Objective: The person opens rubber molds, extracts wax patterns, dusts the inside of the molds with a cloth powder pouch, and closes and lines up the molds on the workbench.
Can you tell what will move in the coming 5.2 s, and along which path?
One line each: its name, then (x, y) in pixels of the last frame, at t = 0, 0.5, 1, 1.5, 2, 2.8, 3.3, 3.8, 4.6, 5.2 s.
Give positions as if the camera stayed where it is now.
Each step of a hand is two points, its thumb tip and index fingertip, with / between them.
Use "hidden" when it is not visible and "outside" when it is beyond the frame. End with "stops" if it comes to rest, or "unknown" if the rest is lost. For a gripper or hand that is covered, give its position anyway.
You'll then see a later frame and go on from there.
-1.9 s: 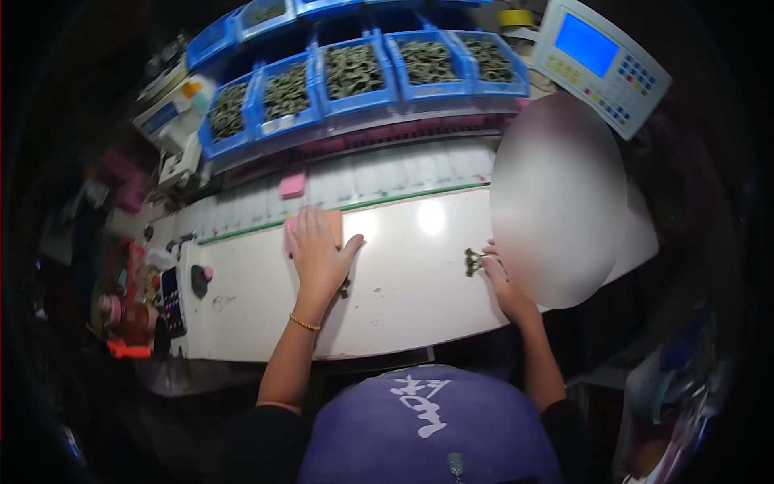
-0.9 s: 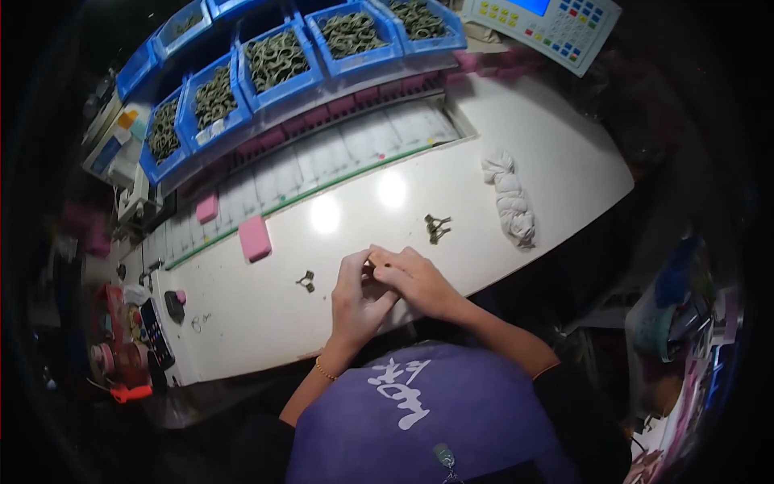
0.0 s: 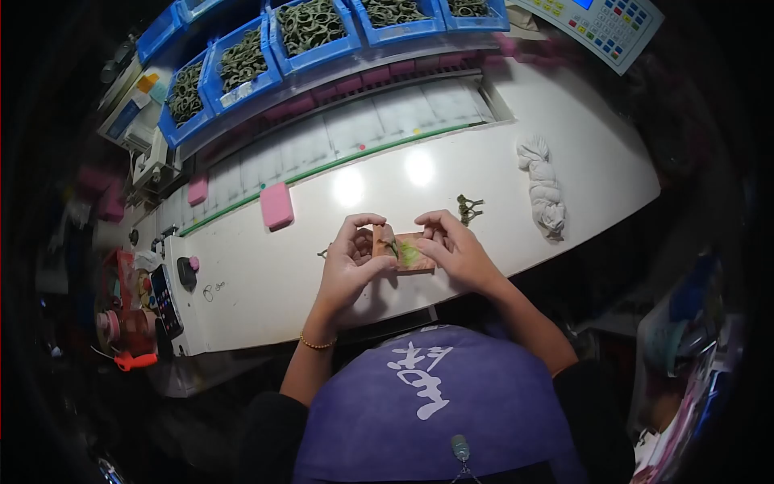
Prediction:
orange rubber mold: (402, 250) (416, 248) (411, 250) (397, 226) (399, 238) (333, 262) (338, 277) (316, 281) (272, 143) (272, 143)
pink rubber mold: (277, 206) (277, 206) (277, 206) (277, 206) (277, 206) (277, 206) (277, 206) (277, 206) (344, 221) (405, 236)
white cloth powder pouch: (542, 188) (542, 188) (542, 188) (542, 188) (538, 177) (474, 179) (520, 193) stops
green wax pattern: (389, 243) (415, 252) (410, 249) (427, 225) (441, 210) stops
left hand: (394, 261)/(381, 221) (418, 266)/(403, 227) (398, 254)/(384, 218) (393, 230)/(349, 191) (427, 277)/(368, 204) (411, 262)/(349, 203) (403, 277)/(395, 242) (399, 264)/(385, 234) (311, 163)/(276, 160) (415, 256)/(395, 223)
right hand: (422, 242)/(418, 229) (421, 244)/(423, 242) (417, 239)/(422, 242) (435, 225)/(430, 235) (533, 186)/(535, 154) (482, 204)/(462, 161) (417, 264)/(409, 233) (418, 246)/(418, 217) (422, 248)/(413, 241) (409, 257)/(406, 230)

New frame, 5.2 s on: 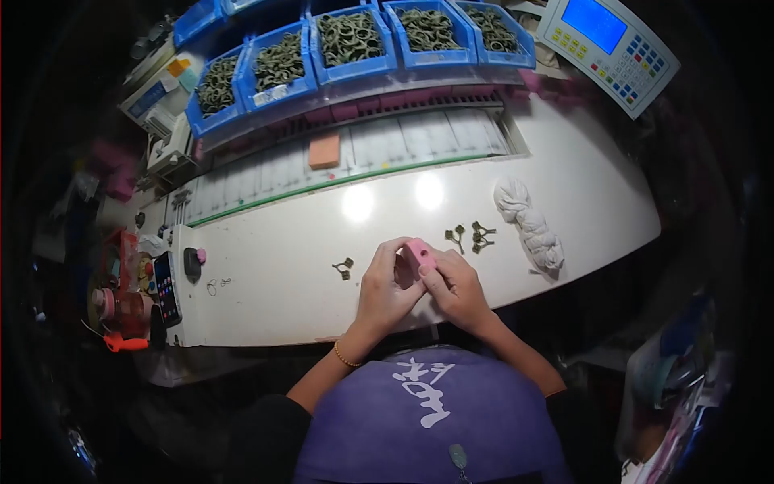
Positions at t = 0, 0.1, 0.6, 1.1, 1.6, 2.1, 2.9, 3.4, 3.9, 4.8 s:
pink rubber mold: (418, 255) (418, 259) (421, 257) (413, 261) (433, 259) (415, 242) (406, 247) (413, 246) (415, 263) (401, 291)
white cloth powder pouch: (530, 225) (530, 225) (530, 225) (530, 225) (530, 225) (530, 225) (421, 238) (527, 226) stops
green wax pattern: hidden hidden hidden (403, 259) (435, 262) (448, 258) (456, 252) (461, 249) stops
left hand: (427, 275)/(411, 242) (425, 278)/(412, 245) (423, 279)/(406, 244) (403, 271)/(394, 240) (438, 277)/(433, 243) (426, 271)/(394, 221) (421, 288)/(384, 216) (432, 282)/(382, 212) (414, 270)/(403, 239) (408, 303)/(407, 267)
right hand: (422, 275)/(420, 249) (422, 275)/(418, 249) (448, 252)/(435, 231) (443, 265)/(443, 242) (443, 262)/(444, 264) (455, 261)/(449, 264) (427, 279)/(414, 246) (475, 267)/(468, 222) (425, 268)/(429, 225) (475, 268)/(471, 257)

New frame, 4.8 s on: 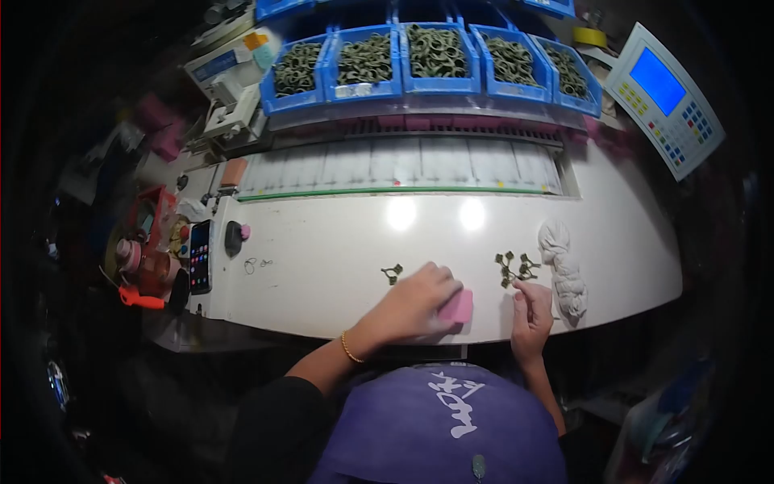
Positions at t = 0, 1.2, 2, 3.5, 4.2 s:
pink rubber mold: (455, 306) (327, 166) stops
green wax pattern: (509, 277) (509, 277) (509, 277) (509, 277) (481, 299)
green wax pattern: (526, 273) (526, 276) (493, 293) hidden hidden
left hand: (451, 320)/(457, 285) (481, 294)/(482, 271) (499, 298)/(500, 291) (464, 287)/(466, 280) (468, 284)/(469, 278)
right hand: (517, 298)/(516, 286) (534, 285)/(539, 280) (513, 303)/(517, 290) (496, 299)/(491, 299) (493, 303)/(498, 299)

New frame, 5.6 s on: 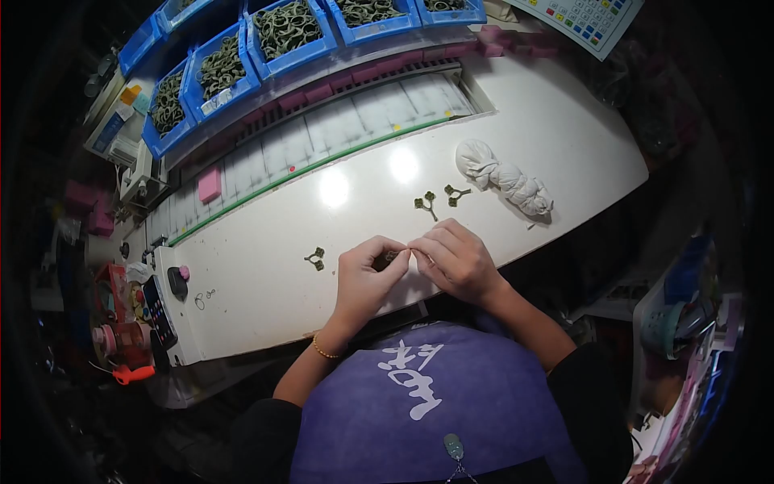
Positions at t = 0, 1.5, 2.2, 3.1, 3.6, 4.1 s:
green wax pattern: (426, 203) (401, 231) hidden hidden hidden hidden
green wax pattern: (387, 258) (319, 257) hidden hidden hidden hidden
green wax pattern: (455, 195) (455, 195) (455, 195) (416, 224) (422, 236) hidden
left hand: (406, 254)/(402, 252) (413, 237)/(411, 226) (394, 240)/(391, 239) (429, 228)/(425, 227) (436, 238)/(435, 235) (408, 247)/(411, 242)
right hand: (420, 256)/(417, 244) (433, 233)/(430, 224) (424, 238)/(434, 229) (446, 230)/(444, 216) (442, 240)/(451, 242) (450, 232)/(460, 254)

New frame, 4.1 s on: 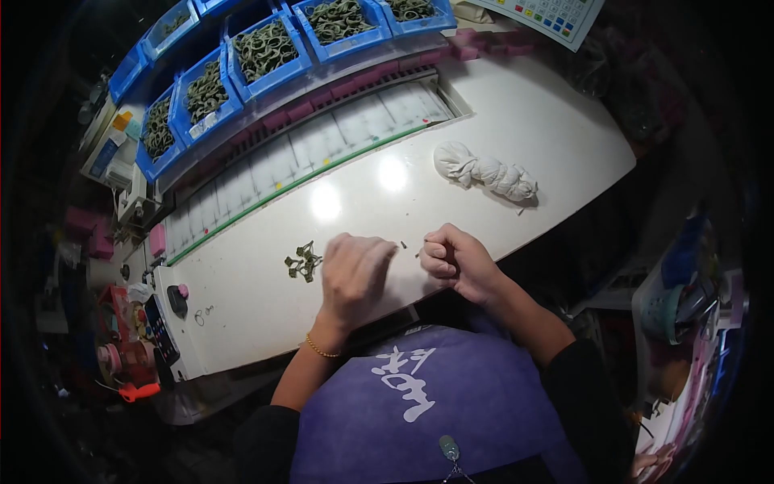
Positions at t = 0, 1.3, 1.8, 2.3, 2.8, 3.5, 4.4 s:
white cloth powder pouch: (486, 173) (486, 173) (486, 173) (486, 173) (486, 173) (486, 173) (576, 149)
left hand: (389, 253)/(390, 247) (362, 371)/(356, 364) (345, 341)/(363, 333) (347, 341)/(367, 330) (324, 338)/(336, 333) (127, 19)/(146, 16) (410, 115)/(420, 98)
right hand: (430, 235)/(440, 256) (343, 369)/(321, 369) (295, 278)/(279, 263) (336, 364)/(323, 360) (336, 351)/(319, 347) (351, 239)/(344, 233) (549, 143)/(542, 124)

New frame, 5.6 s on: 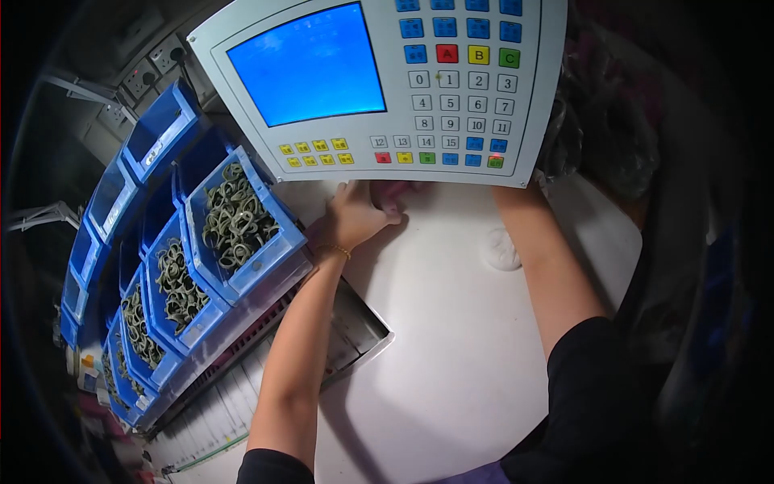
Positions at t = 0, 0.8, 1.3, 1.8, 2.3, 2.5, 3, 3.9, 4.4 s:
row of pink rubber molds: (397, 191) (441, 206) (455, 248) (393, 368) (333, 433) (290, 434) (249, 447) (255, 443) (255, 443)
left hand: (403, 212)/(377, 176) (448, 242)/(403, 201) (453, 312)/(402, 279) (366, 457)/(321, 430) outside/(257, 464) (271, 482)/(228, 455) (252, 481)/(221, 459) outside/(266, 470) outside/(243, 464)
right hand: (481, 157)/(482, 151) (547, 214)/(551, 203) (467, 163)/(470, 142) (392, 290)/(420, 258) (412, 458)/(380, 409) (353, 468)/(314, 436) (220, 477)/(204, 460) (159, 424)/(154, 406) (165, 417)/(159, 400)

